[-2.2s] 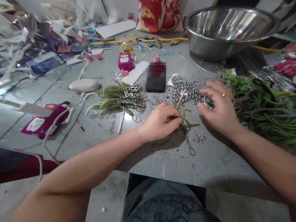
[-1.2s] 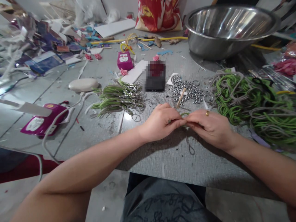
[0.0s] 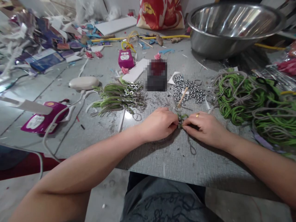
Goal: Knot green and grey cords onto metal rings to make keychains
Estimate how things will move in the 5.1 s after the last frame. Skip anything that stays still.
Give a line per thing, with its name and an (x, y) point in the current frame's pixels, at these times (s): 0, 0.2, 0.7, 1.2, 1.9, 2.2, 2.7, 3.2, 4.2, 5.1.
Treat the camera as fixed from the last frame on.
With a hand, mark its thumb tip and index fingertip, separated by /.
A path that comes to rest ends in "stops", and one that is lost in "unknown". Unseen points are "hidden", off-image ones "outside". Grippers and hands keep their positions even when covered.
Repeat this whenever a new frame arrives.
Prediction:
left hand: (172, 125)/(175, 128) (173, 125)/(174, 129) (175, 126)/(174, 128) (174, 125)/(173, 128) (170, 125)/(172, 128) (168, 124)/(170, 128) (165, 124)/(166, 128) (159, 124)/(160, 127) (157, 117)/(164, 115) (179, 126)/(179, 123)
right hand: (184, 126)/(184, 129) (184, 126)/(185, 129) (183, 126)/(183, 128) (182, 127)/(182, 127) (184, 127)/(182, 124) (192, 124)/(192, 124) (193, 123)/(194, 123) (180, 128)/(178, 125) (186, 124)/(182, 118) (192, 140)/(189, 144)

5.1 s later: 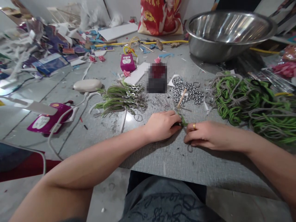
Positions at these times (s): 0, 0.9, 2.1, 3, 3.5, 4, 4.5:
green and grey cord keychain with metal ring: (183, 124) (180, 120) (180, 118) (182, 121) (182, 123) (183, 121) (182, 119)
left hand: (179, 126)/(178, 123) (176, 129)/(177, 126) (178, 124)/(177, 122) (179, 125)/(177, 123) (186, 131)/(178, 121) (187, 134)/(177, 122) (184, 133)/(178, 121)
right hand: (191, 140)/(188, 144) (183, 122)/(180, 124) (182, 123)/(183, 126) (181, 135)/(182, 120) (185, 127)/(185, 117) (187, 111)/(187, 113) (188, 110)/(187, 110)

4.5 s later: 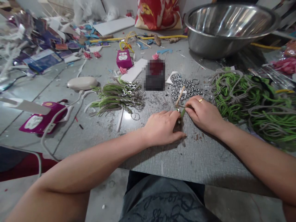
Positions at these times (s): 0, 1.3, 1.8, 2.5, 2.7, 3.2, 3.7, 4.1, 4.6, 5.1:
left hand: (182, 132)/(176, 120) (172, 116)/(179, 117) (182, 113)/(183, 112) (180, 114)/(178, 119) (181, 118)/(179, 117) (177, 117)/(178, 119) (177, 118)/(177, 122) (177, 124)/(178, 123) (174, 120)/(176, 121) (174, 121)/(176, 124)
right hand: (187, 108)/(185, 108) (175, 132)/(177, 136) (183, 112)/(185, 115) (184, 115)/(178, 114) (185, 113)/(182, 115) (183, 117)/(184, 116) (181, 125)/(183, 123) (181, 125)/(183, 122) (183, 123)/(182, 122) (180, 127)/(180, 125)

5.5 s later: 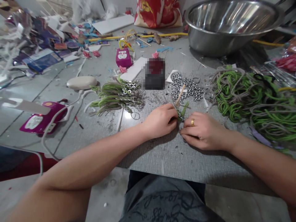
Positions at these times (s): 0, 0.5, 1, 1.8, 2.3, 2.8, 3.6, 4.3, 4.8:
left hand: (174, 120)/(176, 121) (179, 124)/(173, 117) (178, 123)/(176, 107) (176, 129)/(165, 105) (174, 123)/(169, 108) (171, 119)/(173, 121) (163, 122)/(169, 120) (182, 128)/(171, 120) (171, 127)/(168, 129)
right hand: (183, 135)/(184, 137) (184, 127)/(181, 125) (181, 125)/(179, 110) (183, 131)/(191, 102) (185, 121)/(185, 108) (184, 119)/(182, 119) (188, 119)/(183, 117) (184, 122)/(185, 120) (187, 126)/(192, 130)

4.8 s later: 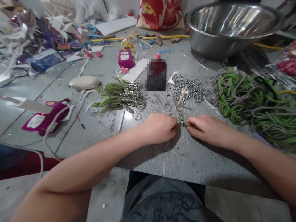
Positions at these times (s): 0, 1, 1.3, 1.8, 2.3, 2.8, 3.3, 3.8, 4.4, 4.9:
green and grey cord keychain with metal ring: (181, 121) (183, 118) (182, 119) (183, 119) (181, 121) (180, 120) (180, 120) (180, 119) (183, 120) (187, 120)
left hand: (173, 128)/(170, 130) (175, 122)/(175, 122) (171, 125)/(175, 124) (183, 130)/(173, 122) (173, 127)/(170, 129) (175, 127)/(170, 127) (172, 126)/(166, 125) (174, 128)/(168, 126) (167, 125)/(164, 127) (162, 120)/(169, 117)
right hand: (189, 127)/(193, 131) (186, 123)/(188, 124) (188, 122)/(188, 125) (188, 124)/(189, 125) (188, 128)/(193, 132) (187, 126)/(194, 131) (189, 126)/(196, 132) (186, 125)/(189, 127) (194, 126)/(201, 131) (205, 111)/(204, 112)

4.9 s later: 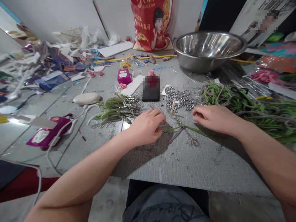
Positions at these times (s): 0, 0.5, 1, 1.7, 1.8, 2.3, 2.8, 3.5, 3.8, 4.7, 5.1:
green and grey cord keychain with metal ring: (180, 127) (178, 130) (176, 131) (174, 129) (174, 129) (176, 131) (175, 132) (172, 129) (172, 129) (176, 131) (175, 128)
left hand: (157, 129)/(164, 125) (172, 144)/(173, 139) (169, 135)/(167, 133) (166, 130)/(171, 129) (166, 129)/(171, 129) (165, 132)/(172, 132) (164, 133)/(170, 135) (165, 134)/(169, 137) (165, 134)/(170, 137) (164, 130)/(168, 132) (166, 125)/(170, 126)
right hand: (195, 118)/(195, 119) (191, 111)/(188, 110) (190, 113)/(188, 112) (180, 133)/(174, 132) (180, 132)/(175, 132) (190, 112)/(188, 111) (188, 116)/(185, 114) (174, 135)/(173, 134) (174, 135)/(173, 134) (197, 136)/(201, 139) (186, 120)/(191, 120)

